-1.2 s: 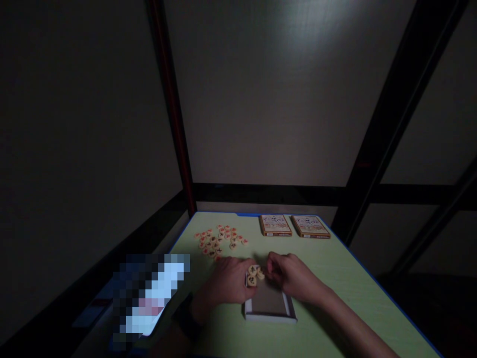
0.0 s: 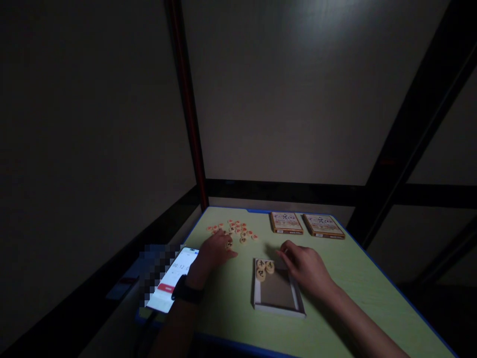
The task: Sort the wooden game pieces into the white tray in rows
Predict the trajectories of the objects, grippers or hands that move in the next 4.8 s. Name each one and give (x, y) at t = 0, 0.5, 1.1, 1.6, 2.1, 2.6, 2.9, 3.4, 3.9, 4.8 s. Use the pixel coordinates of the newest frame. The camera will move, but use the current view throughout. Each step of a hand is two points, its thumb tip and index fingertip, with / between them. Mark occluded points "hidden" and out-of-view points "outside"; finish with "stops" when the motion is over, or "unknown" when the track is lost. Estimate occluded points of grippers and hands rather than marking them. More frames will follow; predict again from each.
left hand: (232, 255)/(231, 244) (231, 255)/(227, 240) (229, 254)/(228, 243) (230, 257)/(235, 247) (228, 259)/(231, 255) (226, 254)/(229, 252) (229, 253)/(227, 253) (229, 254)/(228, 253) (227, 254)/(229, 245) (227, 250)/(229, 249)
right hand: (280, 253)/(281, 256) (279, 254)/(280, 257) (278, 254)/(280, 258) (253, 233)/(251, 235) (242, 243)/(234, 245) (246, 236)/(240, 237) (237, 229)/(234, 231) (225, 236)/(221, 232) (224, 239)/(219, 236) (235, 234)/(230, 232)

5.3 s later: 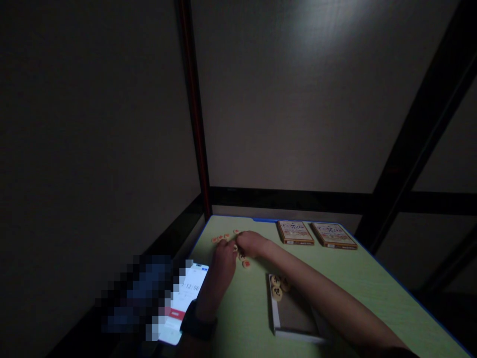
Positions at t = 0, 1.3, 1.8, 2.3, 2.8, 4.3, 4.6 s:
round wooden piece with black character: (241, 250) (300, 259) (298, 262) (296, 267) (287, 301) (285, 296) (285, 296)
round wooden piece with black character: (233, 249) (293, 256) (291, 257) hidden hidden (293, 293) (289, 293)
left hand: (233, 251)/(238, 247) (301, 263)/(292, 255) (301, 260)/(290, 256) (284, 253)/(278, 251) (274, 262)/(275, 265) (281, 284)/(282, 283) (279, 283)/(281, 283)
right hand: (242, 251)/(239, 250) (300, 265)/(296, 255) (299, 269)/(293, 256) (299, 274)/(293, 260) (291, 305)/(288, 306) (300, 303)/(292, 297) (291, 301)/(285, 294)

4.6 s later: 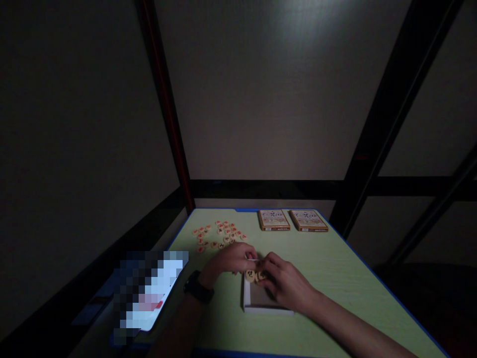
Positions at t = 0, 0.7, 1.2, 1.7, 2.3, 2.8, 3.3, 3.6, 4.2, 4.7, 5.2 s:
round wooden piece with black character: hidden hidden hidden hidden hidden hidden hidden hidden hidden (236, 227) (265, 254)
left hand: (253, 266)/(256, 267) (251, 267)/(256, 266) (243, 230)/(240, 237) (206, 228)/(210, 224) (217, 245)/(225, 244) (213, 234)/(218, 237) (216, 238)/(219, 240) (219, 241)/(223, 232) (218, 233)/(226, 234) (232, 231)/(238, 226) (270, 261)/(266, 245)
right hand: (264, 282)/(259, 276) (266, 280)/(260, 283) (272, 265)/(265, 263) (275, 254)/(267, 252) (275, 254)/(265, 254) (274, 257)/(264, 256) (274, 260)/(263, 258) (274, 259)/(264, 258) (274, 259)/(264, 258) (272, 254)/(262, 250) (272, 256)/(259, 250)

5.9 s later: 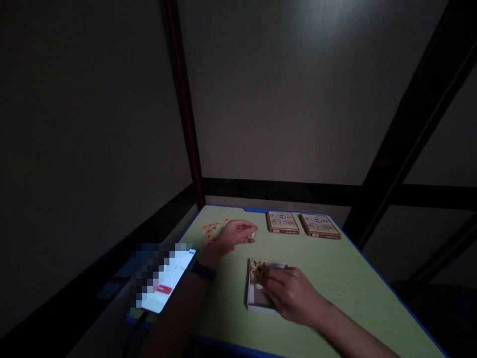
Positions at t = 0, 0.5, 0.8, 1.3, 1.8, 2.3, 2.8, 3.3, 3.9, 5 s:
round wooden piece with black cross-like character: (253, 235) (253, 238) (255, 240) (258, 245) (263, 261) (263, 265) (258, 281) (255, 286) stops
left hand: (258, 231)/(256, 230) (259, 234)/(257, 232) (261, 236)/(258, 234) (261, 241)/(261, 234) (259, 268)/(268, 246) (258, 273)/(270, 247) (256, 239)/(259, 230) (256, 234)/(260, 228) (256, 234)/(261, 230) (220, 234)/(227, 233)
right hand: (264, 287)/(263, 291) (259, 296)/(257, 298) (262, 294)/(258, 298) (260, 282)/(259, 288) (263, 269)/(259, 254) (266, 271)/(257, 257) (258, 288)/(252, 276) (255, 293)/(250, 282) (257, 293)/(255, 285) (277, 248)/(283, 261)

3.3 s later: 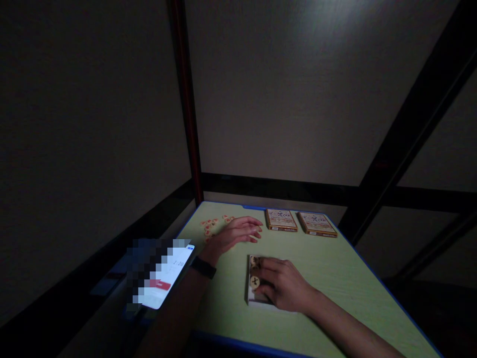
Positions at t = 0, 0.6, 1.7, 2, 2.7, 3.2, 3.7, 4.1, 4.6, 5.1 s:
left hand: (258, 231)/(261, 226) (258, 231)/(262, 227) (220, 231)/(226, 230) (217, 239)/(224, 240) (205, 231)/(212, 230) (212, 235)/(218, 232) (218, 243)/(225, 240) (219, 230)/(222, 231) (213, 239)/(219, 238) (267, 240)/(272, 237)
right hand: (255, 289)/(249, 278) (257, 289)/(255, 281) (278, 245)/(282, 258) (275, 249)/(278, 262) (271, 255)/(275, 268) (270, 255)/(274, 267) (270, 256)/(274, 268) (270, 256)/(273, 268) (270, 256)/(274, 269) (276, 248)/(271, 229)

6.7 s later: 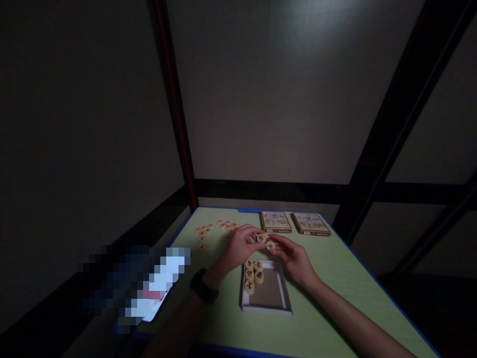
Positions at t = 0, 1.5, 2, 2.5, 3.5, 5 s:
round wooden piece with black character: (271, 247) (259, 290) (258, 290) (259, 289) hidden hidden
round wooden piece with black character: (262, 238) (255, 240) (258, 241) (265, 266) (261, 286) (260, 287)
left hand: (263, 245)/(265, 235) (262, 246)/(261, 240) (262, 249)/(261, 240) (263, 281)/(272, 250) (263, 247)/(265, 242) (218, 236)/(220, 237)
right hand: (270, 249)/(266, 237) (266, 297)/(263, 299) (263, 295)/(262, 297) (267, 270)/(257, 266) (271, 292)/(258, 290) (255, 235)/(251, 238)

